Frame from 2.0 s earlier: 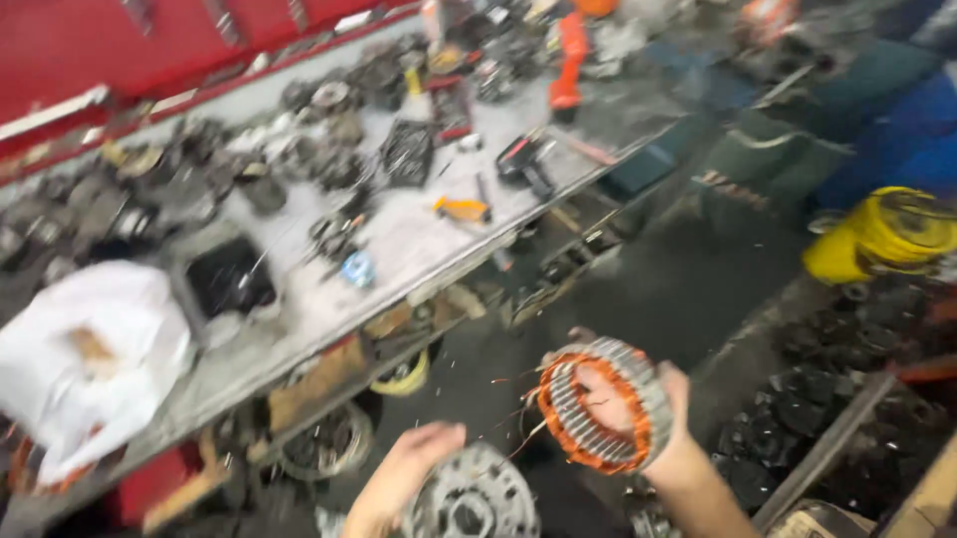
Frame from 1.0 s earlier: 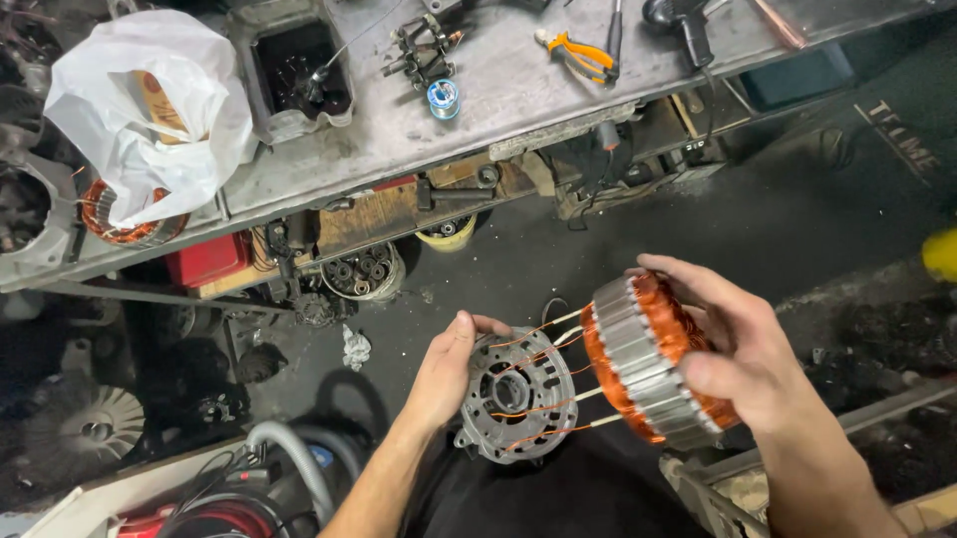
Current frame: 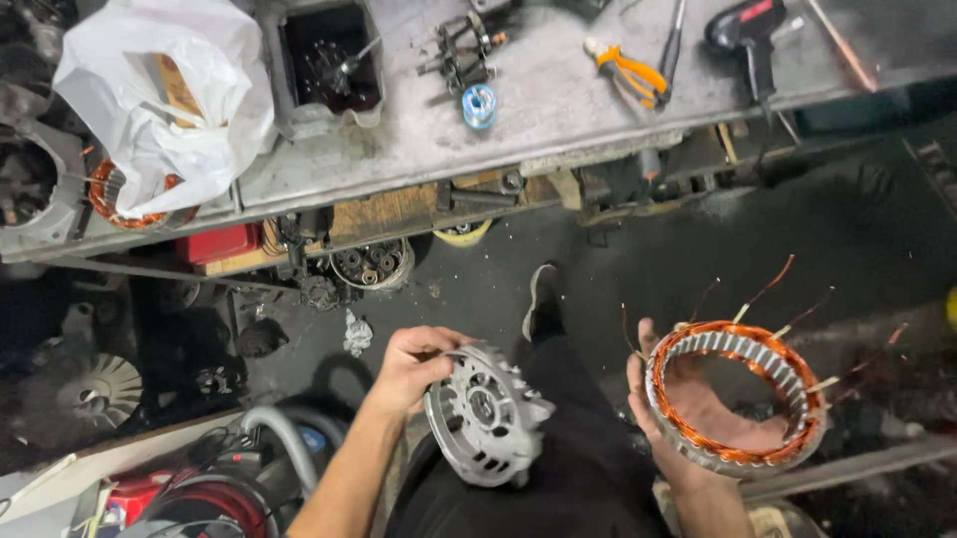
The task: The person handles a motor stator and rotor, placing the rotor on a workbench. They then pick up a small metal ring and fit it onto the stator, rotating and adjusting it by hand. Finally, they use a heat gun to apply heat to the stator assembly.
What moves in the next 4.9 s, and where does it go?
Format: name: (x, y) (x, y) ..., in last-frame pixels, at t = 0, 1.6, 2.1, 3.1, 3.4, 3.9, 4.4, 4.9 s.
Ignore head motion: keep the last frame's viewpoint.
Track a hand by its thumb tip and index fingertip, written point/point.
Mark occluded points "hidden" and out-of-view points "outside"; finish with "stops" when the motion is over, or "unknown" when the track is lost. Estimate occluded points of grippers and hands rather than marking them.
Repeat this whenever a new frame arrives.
copper-wound stator ring: (734, 398) hidden (514, 27) (495, 47) stops
silver alternator end housing: (486, 415) (396, 140) (374, 234) (318, 234) (317, 242) (320, 250) (316, 255) (319, 262)
left hand: (453, 361)/(457, 347) (389, 107)/(412, 106) (310, 195)/(361, 186) (246, 218)/(332, 171) (245, 226)/(330, 178) (249, 227)/(334, 182) (248, 236)/(329, 191) (253, 240)/(328, 202)

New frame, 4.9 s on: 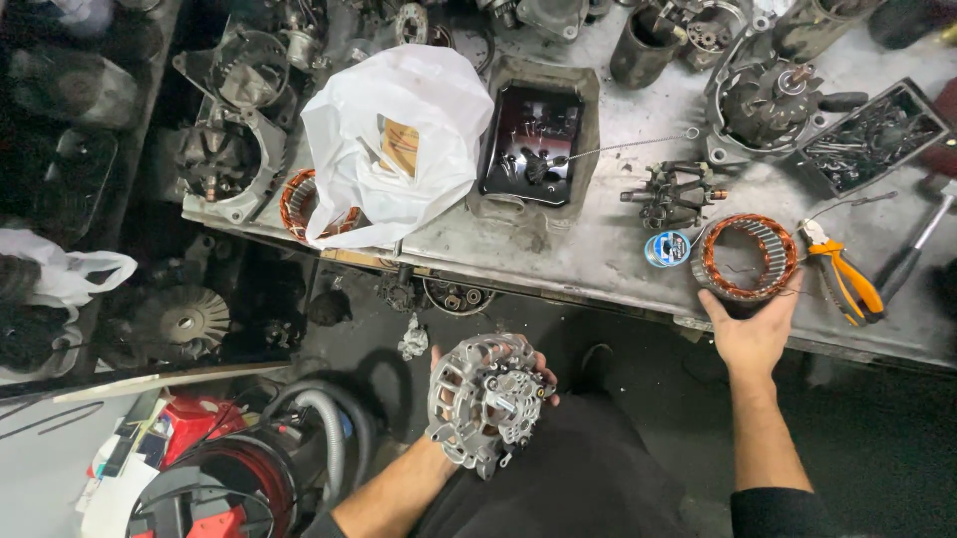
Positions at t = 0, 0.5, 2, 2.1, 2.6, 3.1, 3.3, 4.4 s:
silver alternator end housing: (487, 402) (476, 394) (484, 404) (484, 403) (483, 392) (492, 401) (493, 406) (279, 416)
white plastic bag with a brown box inside: (395, 142) (395, 142) (395, 142) (395, 142) (395, 142) (395, 142) (395, 142) (336, 172)
left hand: (431, 344)/(521, 344) (420, 346)/(508, 340) (427, 348)/(526, 343) (429, 352)/(526, 345) (434, 341)/(528, 347) (442, 334)/(540, 348) (442, 337)/(537, 350) (229, 387)/(294, 352)
right hand: (702, 297)/(805, 269) (702, 295)/(805, 270) (704, 295)/(805, 270) (704, 294)/(806, 267) (706, 297)/(804, 273) (719, 308)/(806, 295) (689, 335)/(727, 323) (352, 218)/(290, 183)

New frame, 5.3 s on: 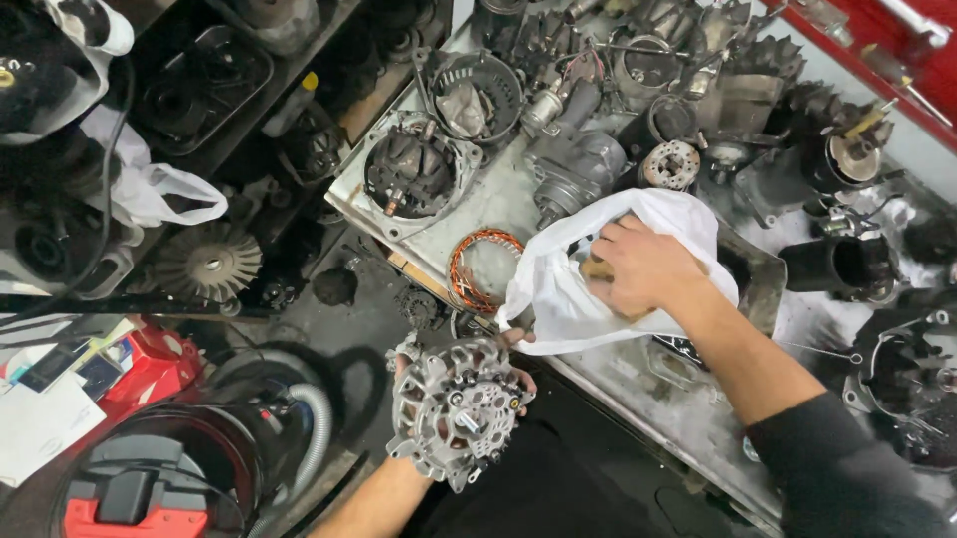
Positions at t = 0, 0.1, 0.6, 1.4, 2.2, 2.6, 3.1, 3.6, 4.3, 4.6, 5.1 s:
silver alternator end housing: (456, 411) (458, 415) (458, 425) (448, 457) (463, 454) (446, 437) (483, 392) (499, 394) (497, 457) (506, 452) (494, 453)
white plastic bag with a brown box inside: (621, 272) (619, 270) (619, 272) (650, 288) stops
curved black plastic ring piece: hidden hidden hidden (633, 421) (548, 409) (585, 414) (622, 434) (512, 419) (511, 469) (509, 476) (507, 495)
left hand: (388, 354)/(522, 336) (392, 356)/(524, 340) (397, 362)/(524, 350) (406, 377)/(525, 393) (447, 369)/(543, 409) (376, 387)/(484, 379) (449, 384)/(436, 371) (459, 380)/(455, 364) (505, 382)/(496, 389) (515, 377)/(505, 397) (484, 383)/(495, 381)
right hand: (594, 290)/(599, 265) (580, 262)/(586, 257) (597, 250)/(601, 244) (637, 356)/(620, 356) (557, 392)/(537, 390) (613, 369)/(600, 357) (645, 385)/(634, 374) (567, 410)/(570, 395) (556, 415)/(552, 395) (556, 421)/(557, 393) (545, 459)/(554, 428)

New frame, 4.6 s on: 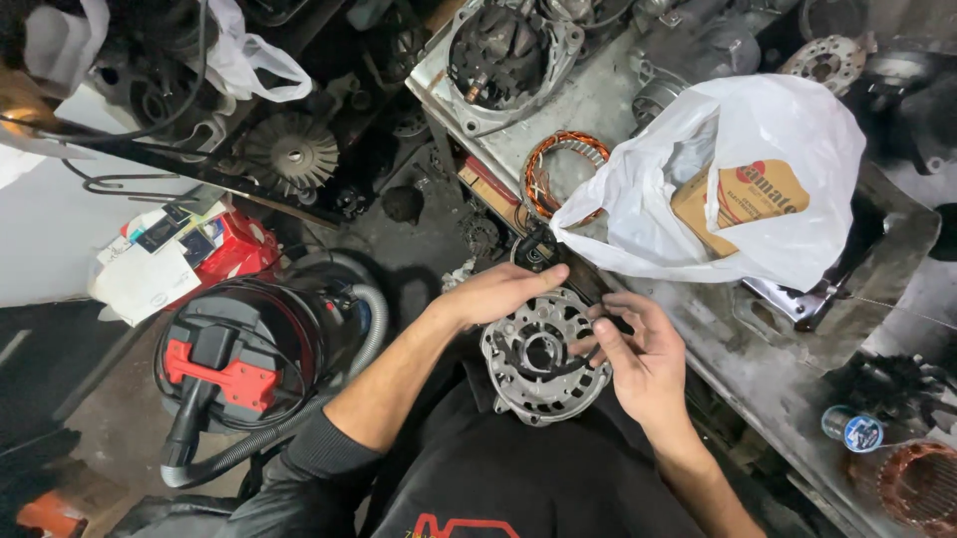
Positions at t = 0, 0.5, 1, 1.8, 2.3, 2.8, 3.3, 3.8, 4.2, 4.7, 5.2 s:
silver alternator end housing: (546, 353) (534, 348) (534, 353) (540, 350) (540, 349) (535, 342) (555, 354) (553, 369) (549, 369) (540, 371) (552, 366)
curved black plastic ring piece: (546, 371) (542, 390) (517, 400) (502, 389) (506, 391) hidden hidden hidden hidden hidden (623, 326)
left hand: (565, 277)/(552, 306) (533, 275)/(544, 286) (506, 311)/(538, 289) (524, 301)/(544, 292) (530, 299)/(543, 288) (538, 276)/(542, 271) (566, 285)/(561, 289) (541, 313)/(552, 318) (527, 325)/(548, 314) (524, 321)/(543, 312) (551, 306)/(558, 317)
right hand: (602, 325)/(606, 301) (584, 362)/(598, 335) (546, 398)/(564, 350) (510, 408)/(513, 392) (532, 408)/(541, 400) (550, 375)/(542, 357) (621, 328)/(581, 328) (623, 338)/(597, 360) (620, 338)/(590, 358) (611, 337)/(579, 336) (627, 353)/(637, 333)

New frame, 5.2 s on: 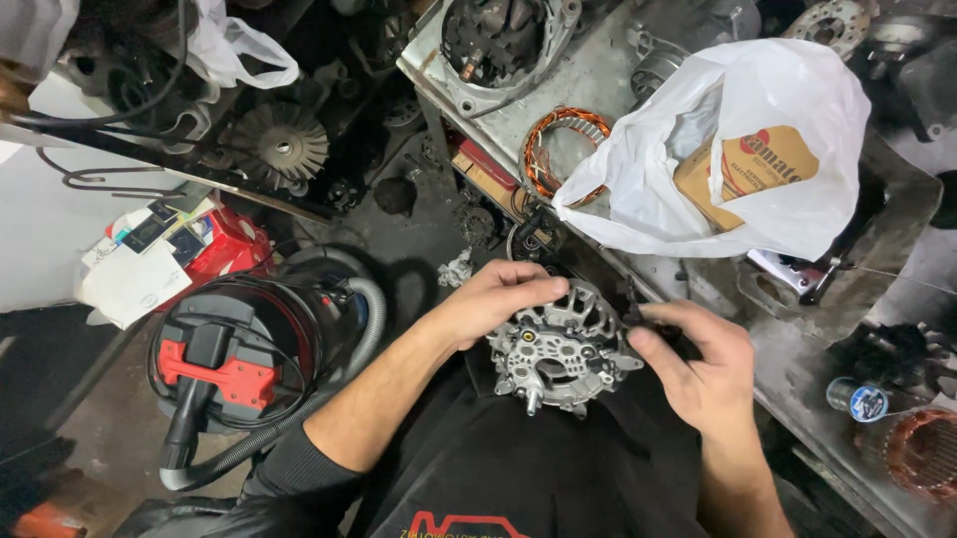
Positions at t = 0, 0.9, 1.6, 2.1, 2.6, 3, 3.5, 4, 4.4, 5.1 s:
silver alternator end housing: (561, 350) (568, 343) (586, 344) (597, 348) (599, 349) (596, 348) (608, 352) stops
curved black plastic ring piece: (631, 306) (673, 273) (600, 280) (604, 288) (609, 288) (600, 291) (598, 311) (600, 321) (601, 319) (608, 334)
left hand: (558, 289)/(565, 301) (559, 255)/(578, 287) (575, 243)/(604, 290) (578, 302)/(594, 294) (568, 311)/(580, 304) (562, 321)/(564, 305) (556, 344)/(552, 323) (560, 352)/(565, 304) (564, 338)/(569, 295) (565, 355)/(571, 311)
right hand: (636, 333)/(646, 313) (704, 345)/(692, 324) (646, 313)/(637, 292) (650, 315)/(645, 300) (645, 305)/(650, 292) (646, 304)/(652, 306) (639, 310)/(652, 309) (644, 309)/(650, 311) (646, 306)/(652, 305) (654, 338)/(665, 350)

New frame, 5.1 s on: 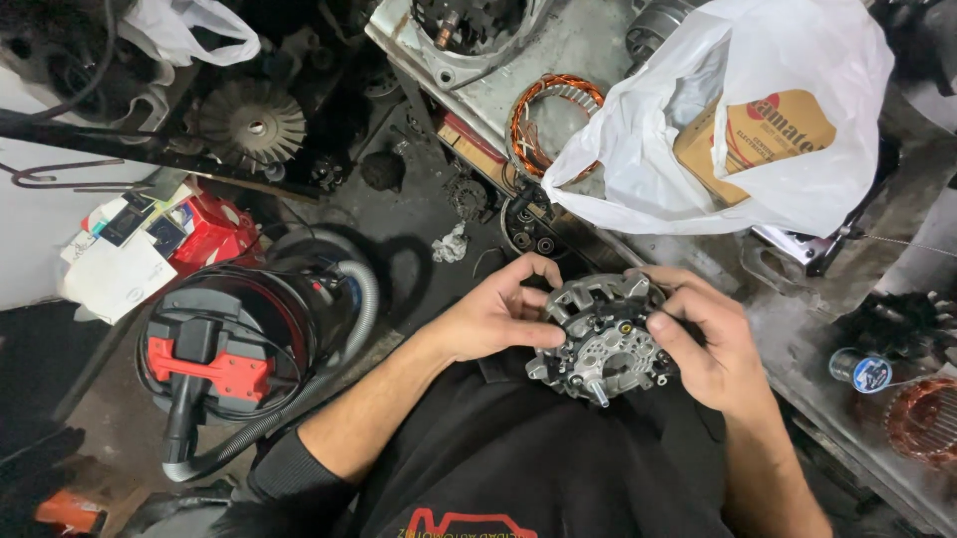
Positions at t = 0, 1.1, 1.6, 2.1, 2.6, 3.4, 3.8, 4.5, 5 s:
curved black plastic ring piece: (601, 312) (602, 310) (601, 317) (605, 324) (611, 324) (611, 327) (606, 328) (617, 347) (610, 339)
left hand: (558, 338)/(561, 291) (550, 364)/(572, 278) (548, 368)/(581, 285) (565, 374)/(584, 336) (572, 358)/(585, 339) (579, 350)/(593, 333) (584, 350)/(592, 342) (605, 384)/(595, 355) (587, 349)/(606, 347)
right hand: (650, 315)/(661, 325) (655, 310)/(664, 319) (664, 317)/(662, 319) (668, 312)/(661, 311) (674, 318)/(668, 316) (645, 345)/(662, 321) (601, 370)/(614, 347) (637, 362)/(643, 330) (681, 365)/(694, 355)

